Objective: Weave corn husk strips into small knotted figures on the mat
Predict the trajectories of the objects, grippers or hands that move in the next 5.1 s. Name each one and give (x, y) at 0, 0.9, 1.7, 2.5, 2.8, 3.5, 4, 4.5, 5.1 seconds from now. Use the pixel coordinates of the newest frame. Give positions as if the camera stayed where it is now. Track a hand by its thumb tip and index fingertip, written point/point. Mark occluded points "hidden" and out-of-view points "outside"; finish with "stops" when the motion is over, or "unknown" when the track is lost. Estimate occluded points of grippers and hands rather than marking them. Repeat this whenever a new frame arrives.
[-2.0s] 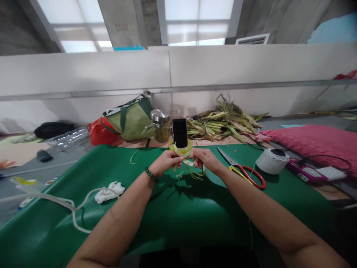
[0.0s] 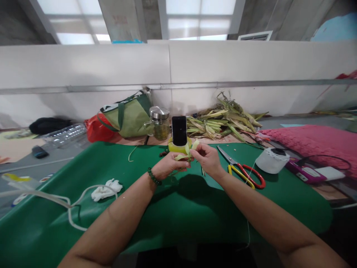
left hand: (193, 166)/(190, 164) (191, 163)/(191, 165) (189, 160)/(190, 162) (185, 162)/(188, 163) (186, 161)/(190, 161) (185, 158)/(188, 159) (188, 154)/(189, 158) (192, 155)/(189, 160) (193, 162)/(187, 168)
right hand: (191, 151)/(197, 156) (189, 158)/(186, 159) (190, 157)/(189, 159) (191, 157)/(189, 158) (190, 159)/(187, 158) (191, 155)/(185, 156) (191, 157)/(189, 157) (188, 157)/(191, 157) (189, 156)/(195, 153)

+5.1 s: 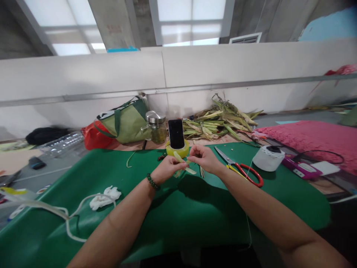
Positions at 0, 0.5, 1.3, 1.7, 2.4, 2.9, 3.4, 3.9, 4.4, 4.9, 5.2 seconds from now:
partly woven pale green corn husk strips: (184, 164) (184, 165) (183, 167) (182, 166) (180, 161) (185, 163) (185, 158) (185, 161) (184, 166) (180, 161) (179, 155)
left hand: (191, 165)/(185, 171) (189, 167)/(186, 172) (188, 169)/(185, 173) (186, 168)/(185, 172) (192, 164)/(179, 171) (189, 163)/(186, 170) (187, 157)/(185, 163) (188, 161)/(188, 165) (189, 168)/(186, 172) (191, 166)/(190, 168) (189, 161)/(187, 163)
right hand: (187, 158)/(192, 156) (187, 158)/(195, 155) (187, 157)/(196, 154) (188, 157)/(198, 153) (180, 163)/(182, 159) (188, 149)/(190, 152) (194, 145)/(197, 150) (186, 159)/(193, 163) (187, 162)/(193, 165) (178, 160)/(182, 160) (178, 141)/(179, 146)

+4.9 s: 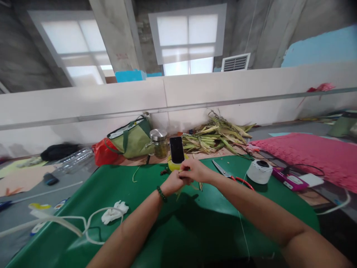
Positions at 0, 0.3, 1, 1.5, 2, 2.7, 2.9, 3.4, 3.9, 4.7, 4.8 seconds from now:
partly woven pale green corn husk strips: (182, 176) (180, 170) (178, 171) (174, 167) (177, 168) (179, 168) (178, 170) (174, 166) (179, 170) (182, 172) (181, 173)
left hand: (191, 181)/(191, 182) (190, 176)/(188, 177) (184, 170)/(183, 173) (177, 164)/(177, 168) (181, 167)/(181, 171) (181, 166)/(181, 169) (182, 168)/(182, 169) (180, 165)/(177, 168) (179, 167)/(181, 169) (181, 170)/(181, 173) (181, 170)/(181, 173)
right hand: (179, 175)/(183, 175) (180, 158)/(180, 162) (181, 164)/(185, 166) (185, 171)/(176, 165) (180, 166)/(182, 168) (181, 165)/(180, 158) (180, 167)/(181, 168) (183, 162)/(184, 164) (183, 170)/(182, 171) (182, 171)/(186, 176) (182, 171)/(187, 177)

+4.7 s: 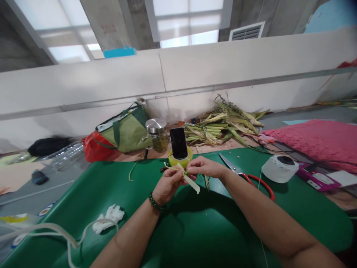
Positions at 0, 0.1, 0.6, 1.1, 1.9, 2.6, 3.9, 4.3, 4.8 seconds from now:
partly woven pale green corn husk strips: (185, 173) (184, 174) (184, 169) (184, 170) (182, 168) (181, 172) (176, 168) (179, 166) (180, 167)
left hand: (184, 171)/(184, 173) (184, 172)/(184, 173) (185, 169)/(183, 166) (186, 168)/(186, 165) (184, 166)/(184, 168) (187, 175)/(183, 181) (182, 164)/(186, 169) (181, 167)/(184, 170) (182, 166)/(183, 176)
right hand: (186, 172)/(190, 177) (185, 173)/(191, 178) (186, 171)/(187, 169) (185, 174)/(185, 170) (182, 171)/(184, 170) (179, 174)/(179, 152) (182, 171)/(178, 173) (185, 169)/(179, 174) (181, 172)/(187, 172)

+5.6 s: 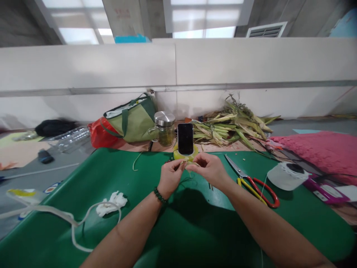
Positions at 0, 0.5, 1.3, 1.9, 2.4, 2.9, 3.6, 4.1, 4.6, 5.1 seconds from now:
left hand: (189, 162)/(190, 166) (187, 159)/(188, 164) (188, 161)/(189, 163) (186, 158)/(186, 162) (188, 160)/(187, 164) (188, 160)/(187, 167) (195, 164)/(191, 174) (194, 164)/(190, 171) (194, 164)/(190, 170) (195, 168)/(196, 169)
right hand: (187, 164)/(195, 167) (187, 164)/(188, 166) (187, 165)/(184, 165) (219, 156)/(215, 160) unknown

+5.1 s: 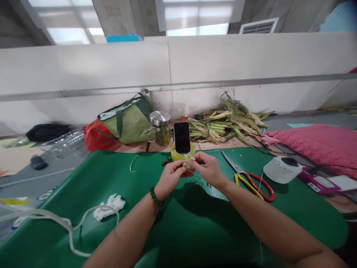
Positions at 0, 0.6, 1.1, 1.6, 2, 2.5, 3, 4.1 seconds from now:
left hand: (191, 167)/(193, 168) (195, 168)/(193, 172) (192, 165)/(192, 168) (188, 163)/(190, 166) (188, 164)/(188, 167) (189, 164)/(189, 162) (190, 164)/(189, 161) (188, 161)/(183, 161)
right hand: (188, 161)/(193, 165) (188, 164)/(188, 162) (190, 167)/(186, 170) (188, 173)/(185, 167) (189, 170)/(187, 170) (190, 165)/(189, 168) (189, 160)/(190, 164) (190, 162)/(187, 165)

